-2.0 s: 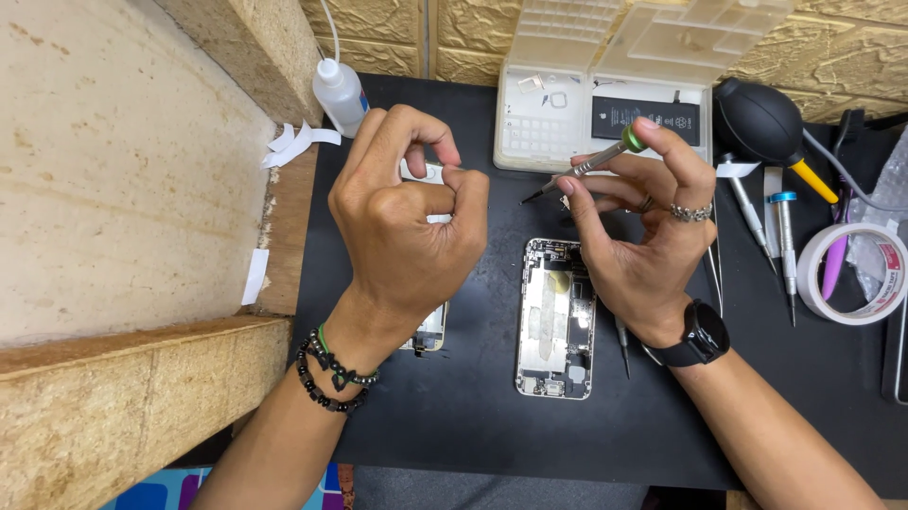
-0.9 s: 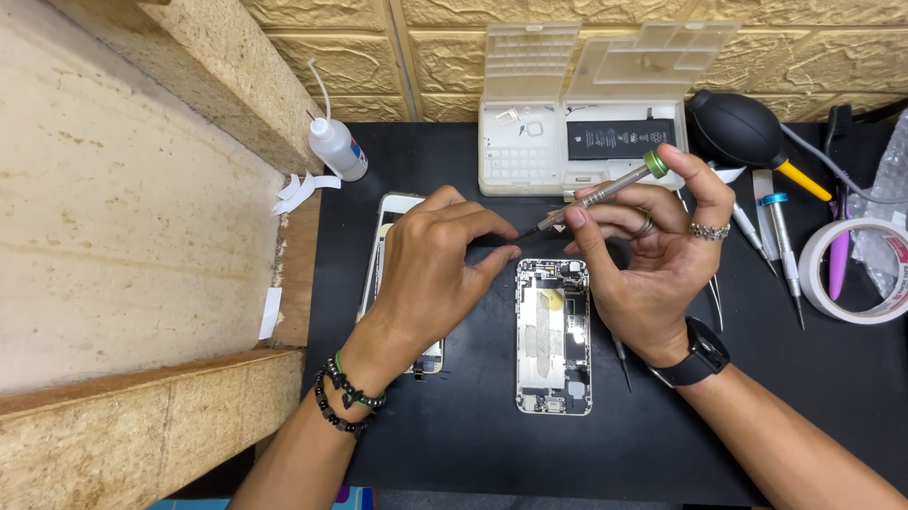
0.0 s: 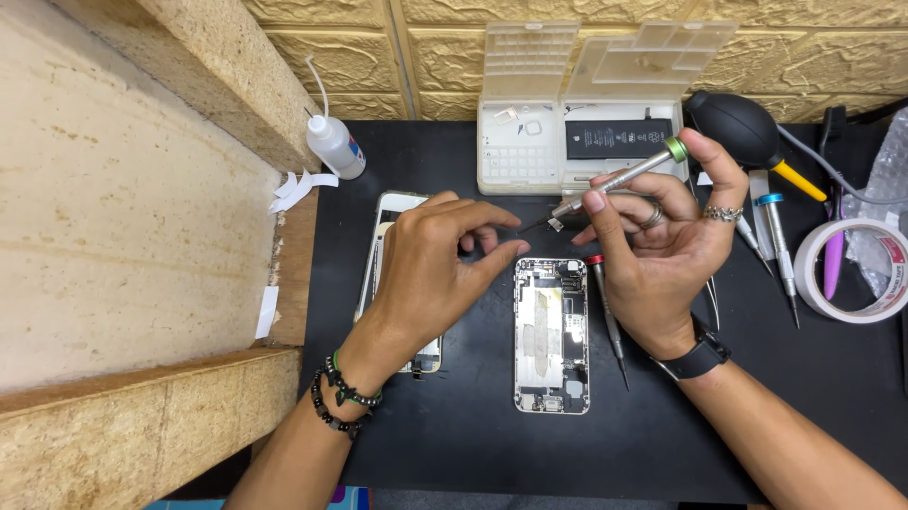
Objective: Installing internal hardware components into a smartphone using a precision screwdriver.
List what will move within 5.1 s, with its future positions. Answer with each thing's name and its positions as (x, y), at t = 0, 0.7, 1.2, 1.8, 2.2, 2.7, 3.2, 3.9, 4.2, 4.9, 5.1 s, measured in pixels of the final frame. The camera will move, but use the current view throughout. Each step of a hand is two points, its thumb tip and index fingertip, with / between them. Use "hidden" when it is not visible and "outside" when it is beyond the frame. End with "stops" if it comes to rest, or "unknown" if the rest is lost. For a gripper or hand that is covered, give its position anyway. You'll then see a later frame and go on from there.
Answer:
left hand: (526, 248)/(517, 228) (524, 245)/(520, 237) (519, 241)/(515, 238) (516, 241)/(512, 238) (511, 238)/(511, 239) (511, 238)/(510, 235) (511, 238)/(509, 235) (510, 239)/(510, 234) (509, 239)/(509, 233) (504, 235)/(506, 231) (497, 235)/(499, 231)
right hand: (591, 193)/(685, 139) (588, 196)/(680, 143) (587, 196)/(679, 143) (581, 201)/(673, 149) (577, 203)/(668, 150) (576, 204)/(666, 152) (577, 205)/(668, 152) (576, 204)/(666, 151) (575, 205)/(665, 152) (578, 204)/(668, 151) (580, 198)/(675, 146)

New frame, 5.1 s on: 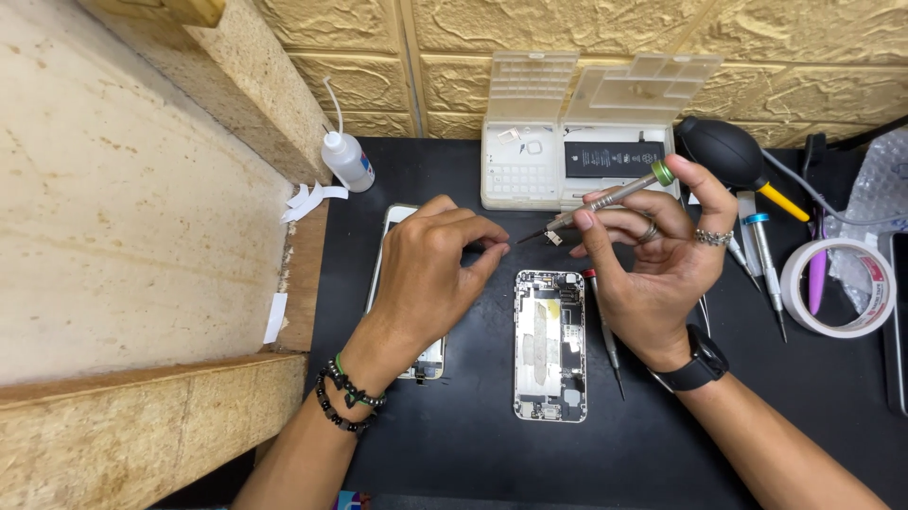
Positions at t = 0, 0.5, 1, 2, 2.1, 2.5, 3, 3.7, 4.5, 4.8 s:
green-capped precision screwdriver: (602, 203) (634, 229) (630, 255) (615, 261) (614, 261) (612, 261) (610, 263) (608, 265) (583, 269) (584, 268)
left hand: (503, 247)/(505, 243) (523, 282)/(524, 262) (527, 294)/(523, 269) (526, 295)/(517, 273) stops
right hand: (582, 213)/(671, 166) (613, 235)/(703, 187) (612, 262)/(688, 229) (599, 268)/(664, 237) (598, 268)/(662, 238) (597, 268)/(660, 238) (594, 268)/(656, 243) (592, 273)/(651, 252) (580, 277)/(616, 260) (578, 279)/(622, 260)

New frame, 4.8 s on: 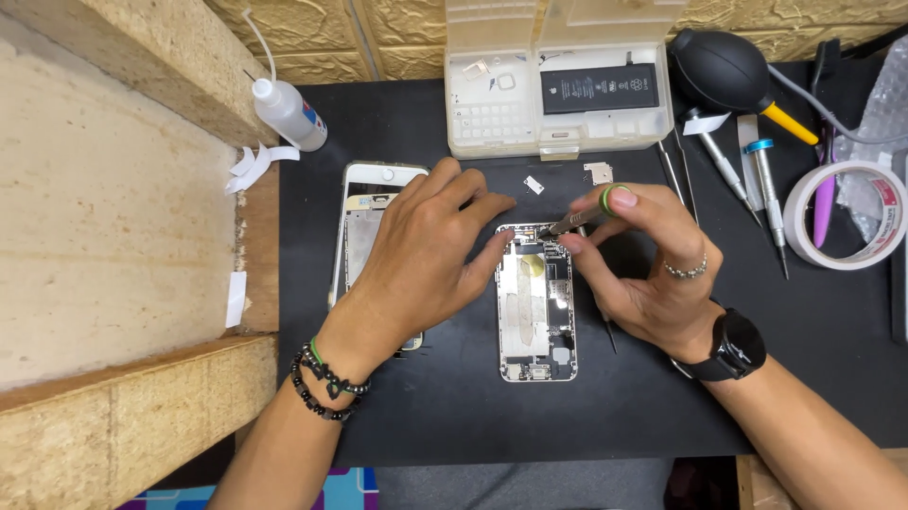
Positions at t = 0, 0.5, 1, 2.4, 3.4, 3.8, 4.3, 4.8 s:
left hand: (510, 232)/(507, 207) (511, 223)/(514, 207) (510, 221)/(512, 208) (506, 217)/(507, 205) (503, 216)/(505, 203) (469, 171)/(476, 181) stops
right hand: (572, 231)/(622, 207) (577, 229)/(630, 195) (587, 226)/(639, 194) (568, 232)/(629, 210) stops

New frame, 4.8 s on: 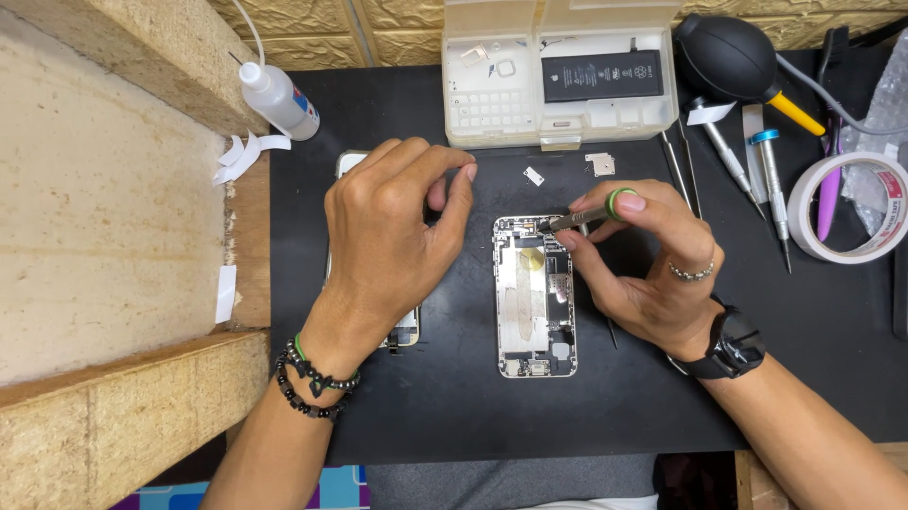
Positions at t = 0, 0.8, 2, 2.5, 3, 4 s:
green-capped precision screwdriver: (583, 215) (580, 218) (639, 202) (636, 175) (865, 66) (708, 161)
left hand: (462, 163)/(472, 175) (471, 178)/(482, 182) (425, 140)/(439, 143) (391, 114)/(389, 149) (386, 110)/(361, 193) (401, 118)/(383, 198)
right hand: (569, 227)/(629, 205) (558, 230)/(615, 213) (610, 208)/(699, 188) (633, 171)/(736, 113) (841, 76)/outside (715, 188)/(719, 118)

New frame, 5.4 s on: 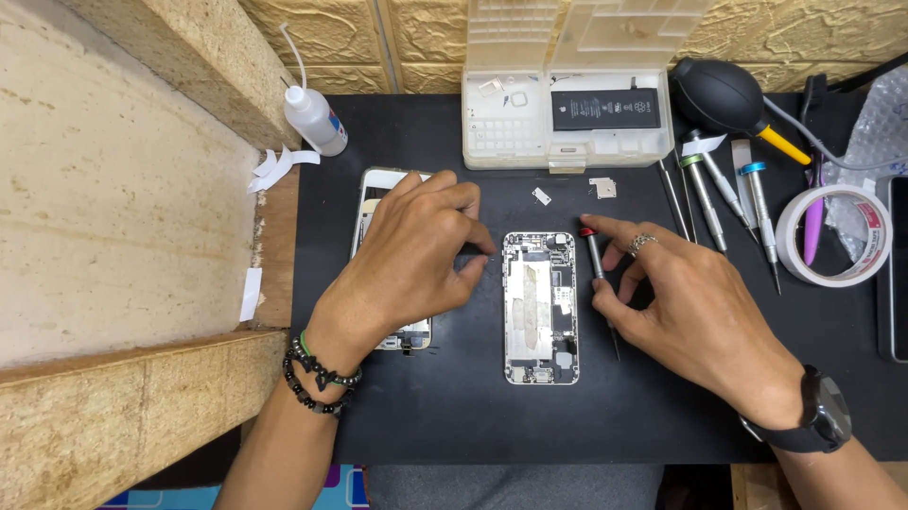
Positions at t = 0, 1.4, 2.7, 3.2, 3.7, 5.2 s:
red-capped precision screwdriver: (599, 278) (664, 245) (693, 228) (691, 184) (676, 189) (664, 200)
left hand: (477, 256)/(491, 252) (491, 264)/(494, 262) (511, 242)/(504, 250) (528, 231)/(537, 245) (534, 237)/(539, 252) (538, 239)/(539, 247)
right hand: (604, 290)/(580, 218) (657, 242)/(718, 234) (673, 228)/(762, 203) (664, 189)/(812, 142) (650, 193)/(798, 156) (630, 205)/(785, 167)

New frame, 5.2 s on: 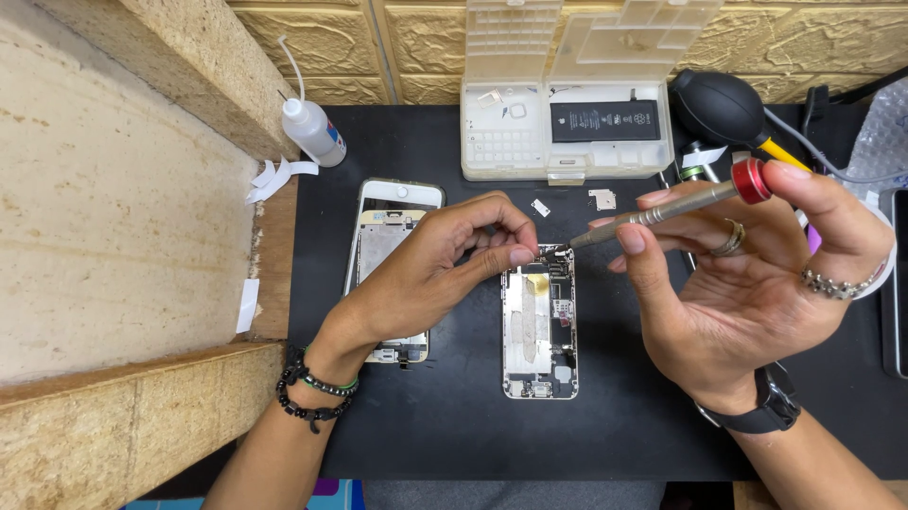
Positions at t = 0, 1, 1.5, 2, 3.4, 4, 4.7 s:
red-capped precision screwdriver: (660, 213) (609, 226) (600, 231) (594, 232) (577, 245) (572, 249) (569, 246)
left hand: (534, 250)/(536, 258) (489, 263)/(520, 265) (483, 270)/(517, 269) stops
right hand: (626, 216)/(781, 181) (590, 228)/(665, 201) (582, 235)/(658, 205) (577, 238)/(648, 208) (568, 257)/(632, 236) (559, 258)/(611, 239) (561, 257)/(603, 235)

